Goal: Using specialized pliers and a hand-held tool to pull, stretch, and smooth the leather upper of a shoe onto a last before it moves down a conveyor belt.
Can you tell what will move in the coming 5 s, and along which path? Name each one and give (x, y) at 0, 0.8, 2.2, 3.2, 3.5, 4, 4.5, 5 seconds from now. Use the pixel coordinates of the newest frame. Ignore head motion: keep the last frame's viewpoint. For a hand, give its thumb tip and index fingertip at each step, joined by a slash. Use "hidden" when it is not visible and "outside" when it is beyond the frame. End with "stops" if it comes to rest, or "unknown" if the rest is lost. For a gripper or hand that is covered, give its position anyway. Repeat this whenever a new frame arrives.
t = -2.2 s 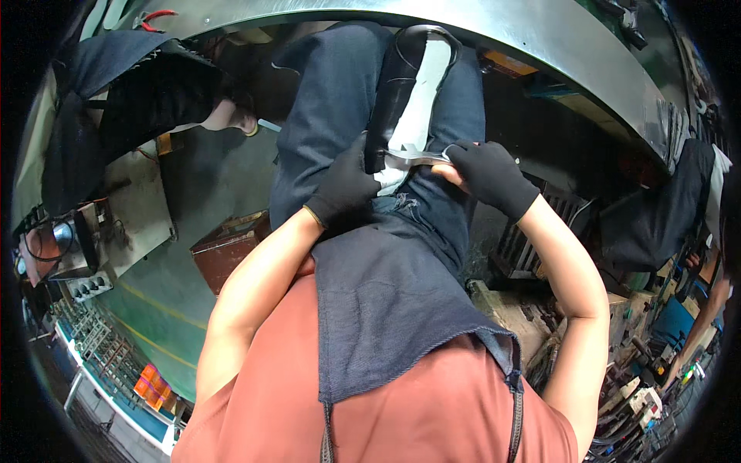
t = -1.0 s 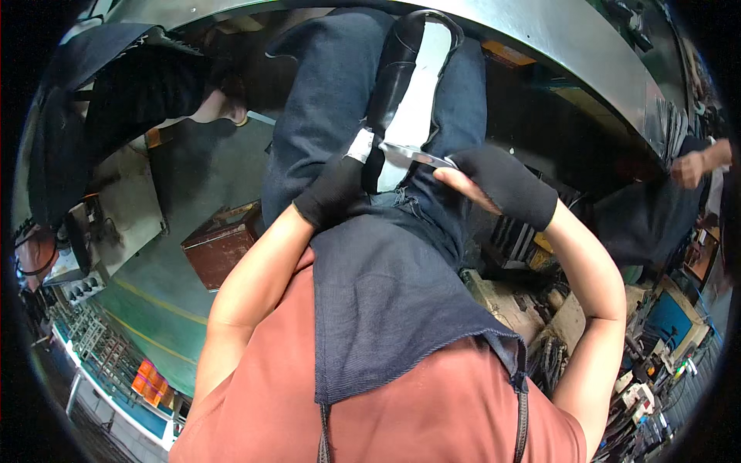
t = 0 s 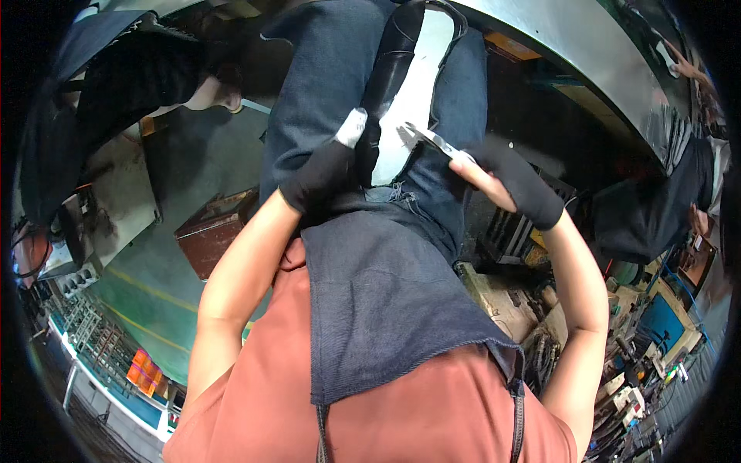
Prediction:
black leather shoe on last with white insole: (409, 90) (416, 87) (436, 104) (449, 109) (450, 107) (418, 87) (410, 81) (437, 97)
metal lasting pliers: (440, 144) (407, 157) (470, 163) (443, 163) (450, 167) (427, 138) (376, 209) (446, 117)
left hand: (377, 136)/(390, 131) (404, 143)/(382, 104) (410, 131)/(390, 88) (411, 183)/(399, 113) (414, 180)/(397, 113) (385, 134)/(372, 94) (391, 108)/(380, 79) (426, 142)/(400, 70)
right hand: (452, 165)/(464, 170) (424, 171)/(441, 156) (479, 189)/(483, 201) (456, 184)/(475, 195) (470, 186)/(481, 193) (439, 153)/(460, 140) (407, 217)/(430, 208) (462, 143)/(477, 157)

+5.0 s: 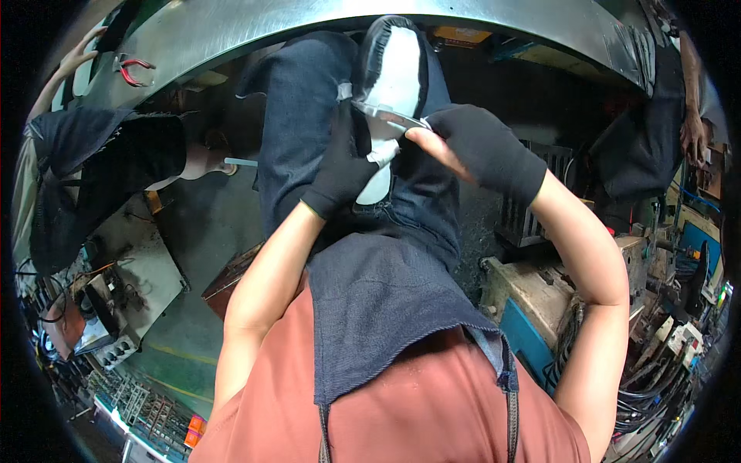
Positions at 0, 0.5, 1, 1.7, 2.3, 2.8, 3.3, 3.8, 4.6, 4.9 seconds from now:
metal lasting pliers: (396, 119) (406, 103) (432, 123) (373, 197) (417, 117) (414, 120) (450, 125) (424, 160) (438, 130) (432, 127)
left hand: (391, 149)/(348, 92) (350, 95)/(342, 79) (372, 100)/(338, 72) (339, 83)/(369, 86) (353, 78)/(376, 89) (354, 88)/(370, 83) (389, 101)/(355, 69) (371, 103)/(360, 85) (385, 111)/(363, 79) (382, 112)/(357, 79)
right hand: (416, 137)/(440, 145) (417, 118)/(433, 109) (445, 142)/(471, 138) (396, 182)/(421, 165) (426, 135)/(451, 153) (425, 123)/(422, 155) (467, 152)/(482, 139) (451, 177)/(473, 168) (456, 146)/(472, 152) (452, 136)/(472, 138)

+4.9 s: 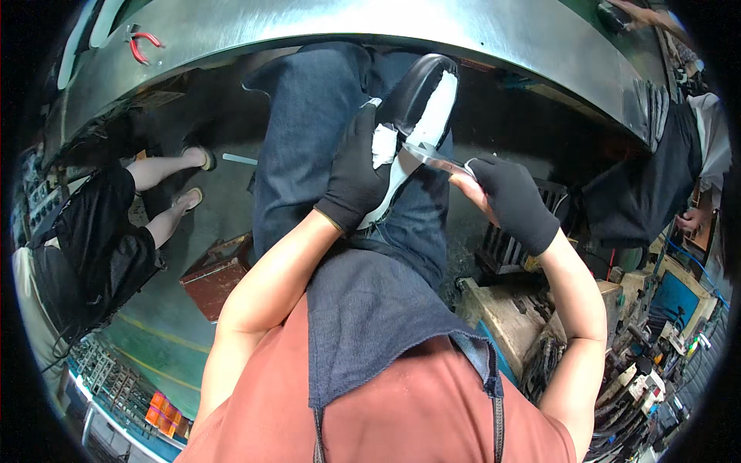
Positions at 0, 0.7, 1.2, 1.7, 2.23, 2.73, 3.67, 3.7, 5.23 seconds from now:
black leather shoe on last with white insole: (408, 134) (405, 137) (405, 130) (406, 137) (402, 135) (398, 146) outside outside outside
black leather shoe on last with white insole: hidden hidden hidden hidden hidden hidden outside outside (353, 171)
metal lasting pliers: (440, 163) (449, 147) (442, 138) (461, 148) (371, 232) (428, 178) (422, 162) (424, 160) (382, 165)
left hand: (393, 141)/(374, 101) (405, 151)/(370, 102) (404, 152)/(372, 102) (410, 121)/(383, 93) (408, 172)/(378, 98) (399, 188)/(371, 119) outside outside (323, 24)/(394, 64)
right hand: (458, 177)/(477, 181) (467, 169)/(480, 179) (448, 156)/(458, 152) (474, 167)/(484, 170) (400, 234)/(417, 202) (445, 201)/(464, 200) (427, 159)/(410, 185) (428, 154)/(412, 177) (401, 179)/(372, 180)

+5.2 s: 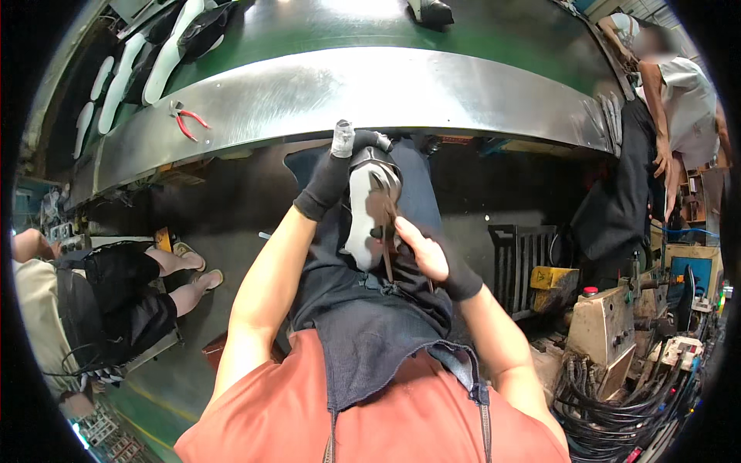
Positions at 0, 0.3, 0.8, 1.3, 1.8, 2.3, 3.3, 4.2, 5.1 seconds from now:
black leather shoe on last with white insole: (370, 206) (370, 200) (367, 268) (362, 199) (373, 209) (373, 206) (371, 203) (379, 206) (380, 215)
metal lasting pliers: (387, 218) (375, 200) (376, 209) (378, 220) (395, 181) (397, 179) (395, 222) (401, 241) (399, 247)
left hand: (341, 124)/(385, 147) (351, 126)/(391, 145) (389, 334)/(345, 225) (327, 188)/(351, 184) (357, 200)/(347, 185) (364, 218)/(344, 194) (369, 235)/(340, 210) (373, 263)/(357, 237) (382, 266)/(362, 230)
right hand: (400, 223)/(381, 231) (376, 218)/(372, 239) (409, 327)/(395, 317) (383, 253)/(384, 250) (395, 170)/(394, 199) (402, 172)/(408, 196) (404, 229)/(409, 236) (416, 250)/(428, 245) (407, 255)/(419, 256)

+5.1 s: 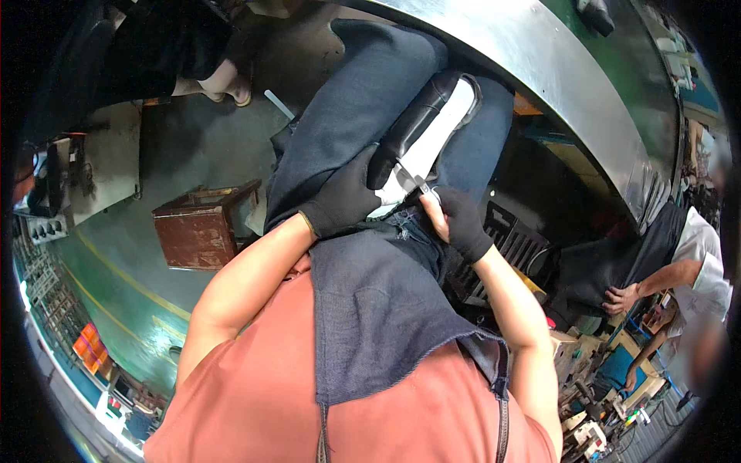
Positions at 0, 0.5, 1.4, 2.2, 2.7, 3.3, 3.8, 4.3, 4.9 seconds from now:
black leather shoe on last with white insole: (423, 141) (424, 141) (426, 144) (424, 141) (434, 136) (430, 138) (416, 138) (433, 132) (439, 129)
metal lasting pliers: (418, 185) (415, 194) (443, 193) (424, 192) (441, 198) (409, 203) (497, 219) (476, 218) (438, 167)
left hand: (392, 198)/(385, 146) (390, 195)/(388, 173) (389, 208)/(374, 156) (389, 202)/(379, 163) (407, 176)/(383, 140) (403, 209)/(376, 146) (374, 211)/(365, 148) (426, 146)/(416, 101) (407, 172)/(397, 118)
right hand: (424, 199)/(433, 205) (424, 212)/(436, 218) (452, 217)/(460, 224) (431, 205)/(442, 202) (451, 218)/(463, 219) (419, 244)/(437, 227) (494, 233)/(470, 241) (474, 229)/(458, 244) (446, 178)/(468, 183)

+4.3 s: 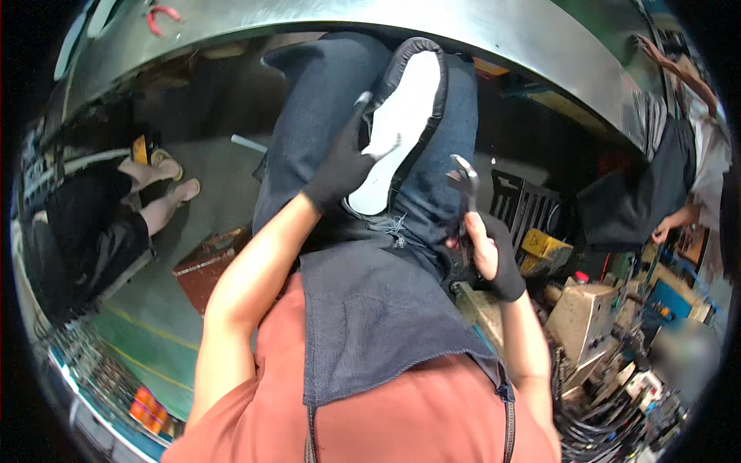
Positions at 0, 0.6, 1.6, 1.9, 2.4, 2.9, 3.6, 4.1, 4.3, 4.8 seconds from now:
metal lasting pliers: (467, 199) (413, 159) (434, 188) (389, 184) (412, 181) (400, 172) (425, 126) (411, 171) (404, 161) (417, 171)
left hand: (395, 141)/(374, 99) (384, 173)/(360, 122) (376, 189)/(351, 126) (379, 199)/(348, 135) (371, 143)/(358, 121) (363, 136)/(353, 100) (377, 116)/(359, 95) (390, 119)/(368, 93) (375, 109)/(393, 93) (369, 94)/(388, 95)
right hand: (467, 212)/(456, 230) (424, 168)/(450, 165) (447, 203)/(452, 211) (404, 196)/(425, 201) (430, 199)/(453, 198) (414, 193)/(423, 192) (434, 140)/(450, 133) (435, 201)/(463, 184) (411, 197)/(437, 183) (433, 187)/(447, 188)

